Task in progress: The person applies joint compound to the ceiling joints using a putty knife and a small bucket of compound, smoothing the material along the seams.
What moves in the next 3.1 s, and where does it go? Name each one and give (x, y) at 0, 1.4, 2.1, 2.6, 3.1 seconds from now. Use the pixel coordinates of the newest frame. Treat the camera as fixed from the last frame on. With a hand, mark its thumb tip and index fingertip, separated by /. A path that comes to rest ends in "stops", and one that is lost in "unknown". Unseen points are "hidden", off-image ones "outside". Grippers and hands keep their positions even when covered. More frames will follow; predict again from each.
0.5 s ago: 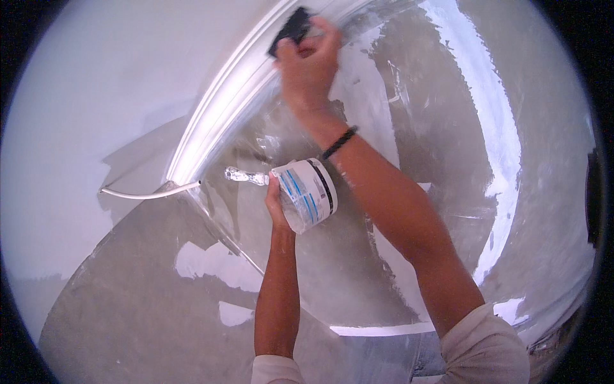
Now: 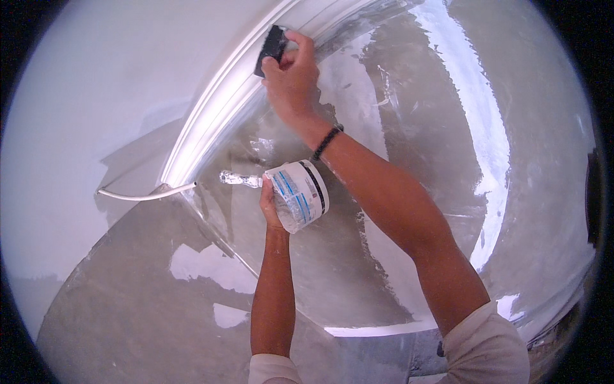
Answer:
small white compound bucket: (297, 195) (327, 209) (398, 368) (427, 371) outside
black flat scraper: (272, 51) (469, 242) (419, 309) hidden hidden
compound-covered putty knife: (244, 180) (269, 196) (371, 327) (401, 345) (405, 376)
left hand: (262, 177)/(285, 165) (290, 196)/(309, 192) (390, 344)/(399, 339) (414, 355)/(426, 351) (418, 376)/(433, 377)
right hand: (280, 52)/(302, 30) (474, 245)/(476, 230) (428, 304)/(418, 305) (428, 338)/(422, 344) (433, 367)/(429, 370)

